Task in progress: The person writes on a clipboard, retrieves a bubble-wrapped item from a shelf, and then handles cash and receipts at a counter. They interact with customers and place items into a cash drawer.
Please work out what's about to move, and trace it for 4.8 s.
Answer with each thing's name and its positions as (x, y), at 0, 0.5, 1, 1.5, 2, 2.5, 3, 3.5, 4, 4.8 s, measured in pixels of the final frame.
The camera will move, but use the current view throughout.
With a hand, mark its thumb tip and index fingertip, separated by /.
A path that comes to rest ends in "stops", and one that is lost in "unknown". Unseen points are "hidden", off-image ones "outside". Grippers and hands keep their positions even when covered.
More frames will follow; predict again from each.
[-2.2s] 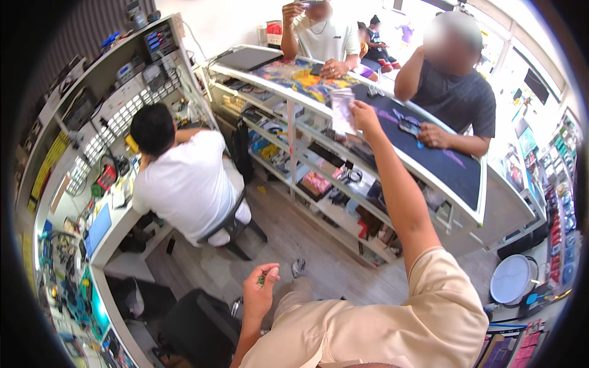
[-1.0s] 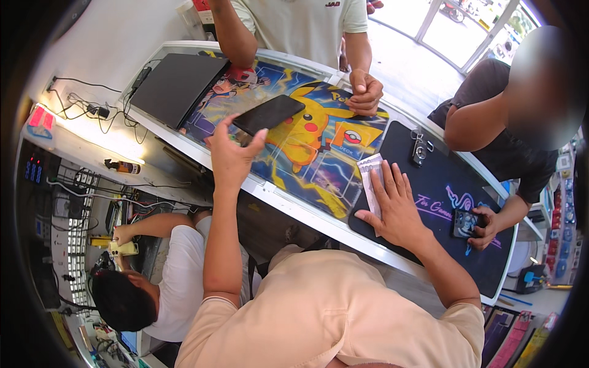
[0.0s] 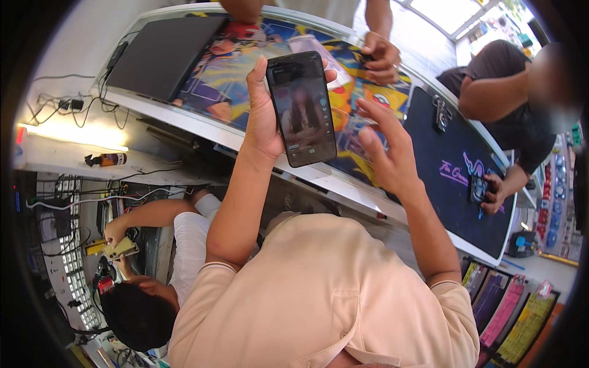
dark smartphone with lettered back: (301, 109) (385, 130) (387, 134) (383, 109) (386, 84) (357, 73) (463, 139) hidden hidden hidden
small green and white packet: hidden hidden hidden hidden (298, 119) (305, 121) (481, 255) (524, 309) (538, 231) hidden
left hand: (252, 56)/(320, 61) (356, 66)/(400, 87) (357, 73)/(399, 92) (345, 83)/(355, 84) (320, 104)/(326, 97) (325, 111)/(327, 104) outside (531, 302)/(532, 301) (541, 235)/(539, 233) (534, 154)/(532, 147)
right hand: (356, 136)/(356, 108) (386, 217)/(382, 179) (418, 184)/(414, 156) (385, 147)/(378, 108) (422, 99)/(357, 98) (351, 100)/(382, 77) (445, 212)/(454, 191) (496, 294)/(498, 289) (494, 292)/(491, 291) (541, 217)/(539, 215)

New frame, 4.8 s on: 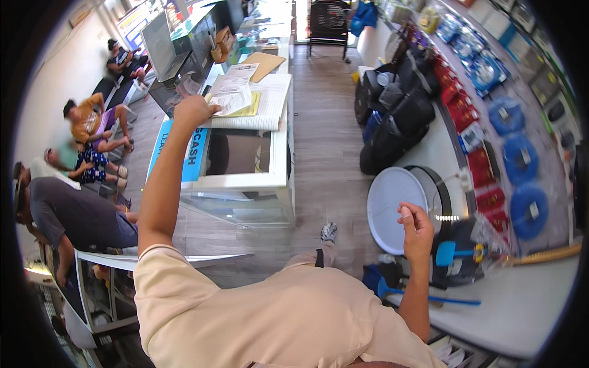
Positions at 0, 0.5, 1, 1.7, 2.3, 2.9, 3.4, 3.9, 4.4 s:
yellow receipt pad: (235, 98) (232, 30) (256, 37) stops
white printed receipt slips: (241, 73) (241, 73) (236, 70) (227, 58) (243, 123) (249, 30) (253, 22) (253, 22) hidden
open lined logbook: (258, 106) (258, 106) (258, 106) (258, 106) (258, 106) (258, 106) (241, 114) (236, 128) (236, 138)
white pen: hidden hidden hidden hidden hidden (212, 30) (212, 30) (212, 33) (239, 5)
small green and white packet: hidden hidden hidden (236, 203) (246, 163) (240, 137) (232, 157) (227, 172) (229, 208)
left hand: (220, 110)/(199, 112) (213, 26)/(197, 34) (227, 86)/(200, 96) (236, 177)/(223, 184) (250, 136)/(249, 141) (240, 120)/(237, 130) (221, 140)/(203, 156) (228, 153)/(205, 174) (224, 198)/(212, 195)
right hand: (405, 210)/(401, 206) (336, 64)/(328, 68) (281, 36)/(276, 39) (230, 50)/(224, 51) (254, 115)/(248, 121) (254, 28)/(264, 23) (228, 57)/(226, 57) (207, 41)/(211, 46) outside/(236, 0)

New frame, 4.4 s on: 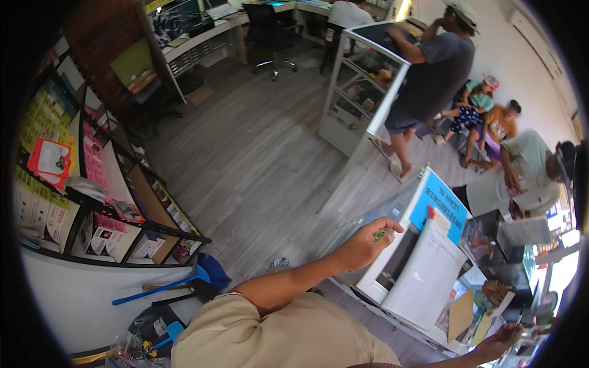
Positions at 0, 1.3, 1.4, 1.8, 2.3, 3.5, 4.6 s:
white pen: (517, 324) (258, 11) (257, 12) (275, 17) (323, 9) (341, 16) (324, 12)
small green and white packet: (382, 236) (202, 75) (204, 74) (230, 32) (280, 21) (312, 16) hidden
left hand: (392, 238)/(400, 229) (204, 71)/(207, 70) (204, 70)/(207, 69) (235, 28)/(237, 29) (285, 19)/(286, 21) (316, 15)/(316, 18) (290, 33)/(289, 33)
right hand: (516, 333)/(523, 322) (261, 25)/(259, 29) (258, 26)/(256, 30) (271, 26)/(270, 32) (321, 18)/(322, 23) (341, 26)/(341, 29) (324, 19)/(325, 22)

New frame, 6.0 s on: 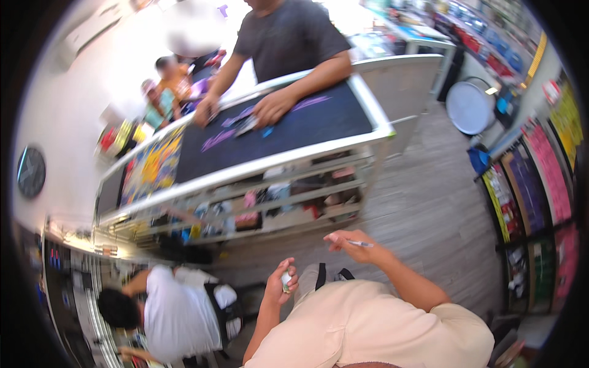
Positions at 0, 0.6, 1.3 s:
white pen: (357, 243) (485, 165) (499, 80)
small green and white packet: (286, 282) (434, 145) (450, 51)
left hand: (288, 264)/(293, 262) (437, 139)/(437, 143) (454, 49)/(454, 53)
right hand: (333, 238)/(329, 242) (473, 148)/(467, 151) (490, 71)/(486, 75)

